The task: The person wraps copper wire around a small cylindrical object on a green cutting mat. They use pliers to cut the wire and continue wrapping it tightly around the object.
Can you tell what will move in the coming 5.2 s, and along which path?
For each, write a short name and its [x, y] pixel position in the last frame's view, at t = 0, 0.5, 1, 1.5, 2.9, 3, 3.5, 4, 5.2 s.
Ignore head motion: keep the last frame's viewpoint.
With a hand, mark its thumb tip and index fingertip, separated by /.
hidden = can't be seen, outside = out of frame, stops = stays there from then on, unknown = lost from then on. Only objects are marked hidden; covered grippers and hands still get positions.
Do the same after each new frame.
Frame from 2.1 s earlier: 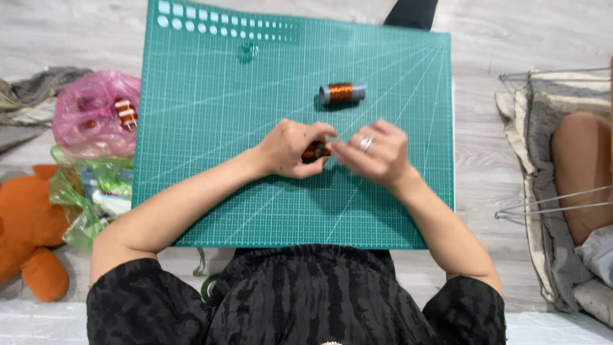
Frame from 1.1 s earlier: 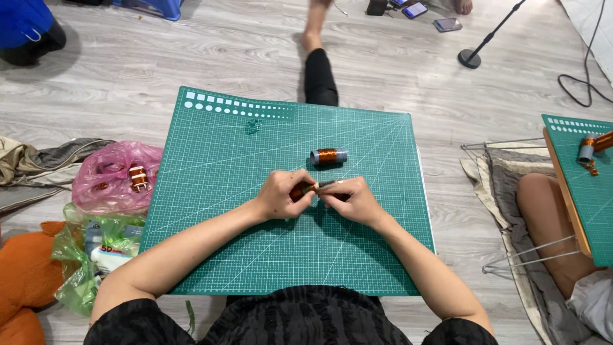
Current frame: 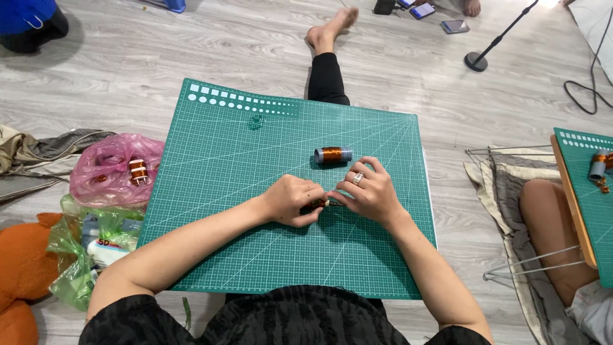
copper-wrapped rod with dark tip: [315, 204] [315, 201] [315, 190] [314, 188] [318, 201] [318, 202] [319, 202] [319, 202] [322, 197]
left hand: [321, 210]/[323, 202] [320, 207]/[328, 188] [323, 193]/[322, 186] [323, 191]/[322, 185] [327, 206]/[322, 198] [326, 205]/[323, 198] [328, 205]/[322, 198] [328, 204]/[324, 197] [334, 196]/[322, 194]
right hand: [326, 189]/[340, 189] [330, 186]/[336, 191] [323, 196]/[328, 201] [332, 194]/[329, 194] [332, 195]/[333, 191] stops

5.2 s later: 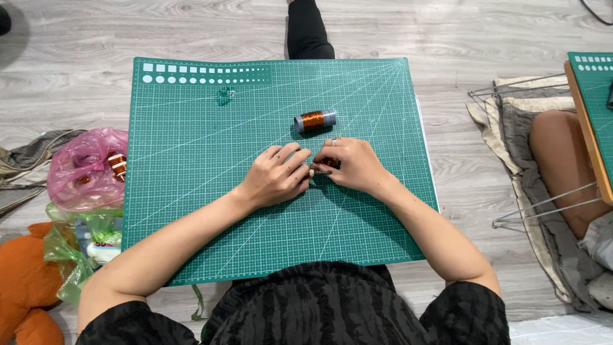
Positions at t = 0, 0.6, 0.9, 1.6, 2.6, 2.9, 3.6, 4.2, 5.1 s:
copper-wrapped rod with dark tip: [303, 173] [302, 174] [303, 171] [296, 169] [286, 154] [285, 152] [269, 139] [262, 133] [271, 137]
small copper wire coil: [331, 163] [331, 164] [330, 164] [320, 161] [314, 155] [315, 155] [304, 134] [295, 131] [302, 142]
left hand: [314, 171]/[301, 171] [309, 175]/[303, 176] [307, 175]/[301, 175] [305, 164]/[299, 162] [297, 148]/[288, 148] [297, 146]/[287, 146] [282, 131]/[272, 133] [275, 125]/[267, 128] [283, 132]/[276, 132]
right hand: [316, 167]/[319, 164] [314, 168]/[317, 165] [314, 168]/[316, 166] [313, 164]/[313, 162] [321, 156]/[325, 157] [324, 154]/[335, 160] [358, 118]/[370, 135] [393, 107]/[386, 115] [335, 128]/[336, 123]

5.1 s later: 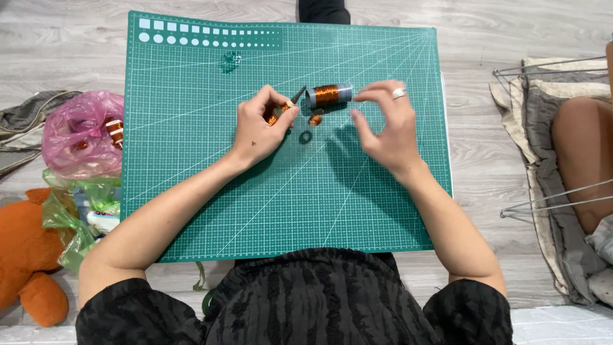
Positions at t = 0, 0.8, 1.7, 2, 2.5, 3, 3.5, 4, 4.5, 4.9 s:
copper-wrapped rod with dark tip: [281, 112] [286, 117] [281, 111] [283, 113] [288, 118] [295, 125] [304, 147] [306, 147] [305, 144] [291, 118]
small copper wire coil: [315, 120] [323, 126] [309, 123] [308, 122] [312, 115] [316, 111] [323, 126] [330, 140] [340, 130] [330, 109]
left hand: [295, 107]/[287, 107] [298, 117]/[291, 115] [295, 109]/[289, 110] [298, 111]/[290, 111] [302, 117]/[298, 115] [309, 128]/[303, 126] [320, 152]/[312, 148] [320, 153]/[315, 148] [318, 148]/[314, 145] [303, 112]/[296, 116]
right hand: [354, 106]/[356, 100] [322, 132]/[328, 122] [322, 127]/[320, 128] [317, 132]/[312, 134] [315, 128]/[312, 134] [309, 138]/[313, 136] [322, 137]/[321, 135] [326, 135]/[329, 136] [360, 111]/[355, 115] [392, 92]/[404, 103]

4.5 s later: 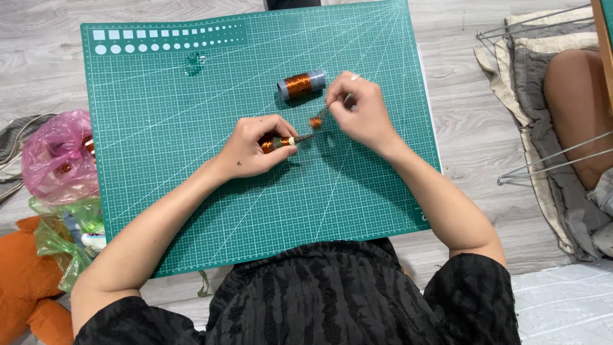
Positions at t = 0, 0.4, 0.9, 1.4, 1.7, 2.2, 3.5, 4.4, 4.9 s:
copper-wrapped rod with dark tip: [280, 143] [261, 118] [258, 115] [259, 114] [259, 120] [261, 124] [259, 121] stops
small copper wire coil: [315, 123] [299, 103] [292, 95] [292, 108] [293, 113] [296, 122] [329, 103] [325, 107] [323, 94]
left hand: [293, 145]/[288, 143] [272, 109]/[266, 114] [267, 104]/[263, 109] [269, 103]/[264, 109] [274, 113]/[270, 116] [273, 114]/[269, 119] [267, 104]/[265, 109] stops
right hand: [334, 100]/[327, 105] [361, 77]/[376, 86] [411, 43]/[413, 57] [407, 50]/[413, 44] [343, 94]/[340, 94] [289, 130]/[286, 116] [313, 109]/[318, 97] [315, 108]/[312, 106] [316, 106]/[317, 85]

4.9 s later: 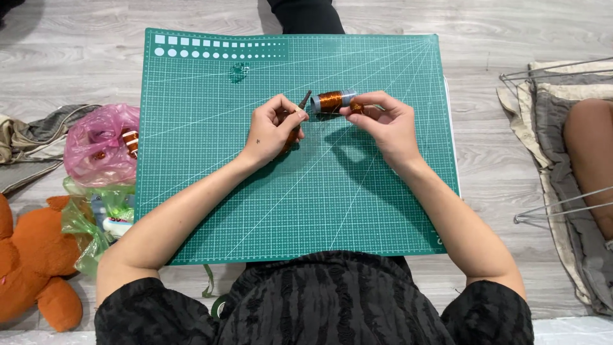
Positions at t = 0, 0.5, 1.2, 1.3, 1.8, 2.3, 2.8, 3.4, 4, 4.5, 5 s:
copper-wrapped rod with dark tip: [293, 125] [293, 124] [289, 122] [287, 121] stops
small copper wire coil: [356, 108] [359, 103] [358, 114] [357, 115] [348, 121] [348, 123] [362, 113] [380, 108] [390, 86] [394, 85] [393, 91]
left hand: [304, 113]/[301, 117] [303, 113]/[300, 118] [299, 108]/[298, 113] [296, 106]/[295, 111] [287, 100]/[286, 105] stops
right hand: [348, 118]/[352, 100] [355, 109]/[362, 94] [353, 113]/[355, 105] [353, 114]/[356, 105] [351, 121]/[342, 108] [353, 121]/[334, 108] [358, 113]/[354, 105] [359, 109]/[373, 99] [390, 82]/[394, 76] [401, 80]/[396, 75] [399, 80]/[396, 74]

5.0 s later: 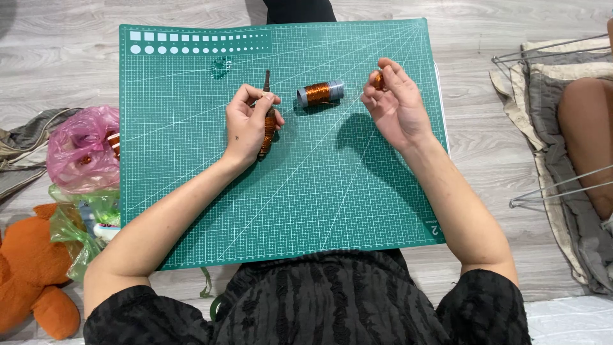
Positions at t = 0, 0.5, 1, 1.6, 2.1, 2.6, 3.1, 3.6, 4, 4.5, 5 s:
small copper wire coil: [379, 80] [376, 90] [364, 101] [344, 119] [342, 120] [341, 120] [355, 100] [375, 79] [386, 73] [394, 73] [347, 86]
left hand: [271, 94]/[267, 103] [270, 94]/[267, 103] [267, 92]/[262, 102] [261, 88]/[260, 98] [263, 89]/[263, 96] [261, 89]/[262, 95] [260, 87]/[258, 97] stops
right hand: [385, 69]/[382, 63] [380, 76]/[380, 63] [378, 71]/[362, 73] [355, 97]/[356, 87] [344, 126]/[343, 112] [347, 121]/[344, 110] [404, 89]/[388, 76] [432, 83]/[438, 70] [448, 71]/[448, 57] [473, 70]/[465, 62] [400, 69]/[399, 64]

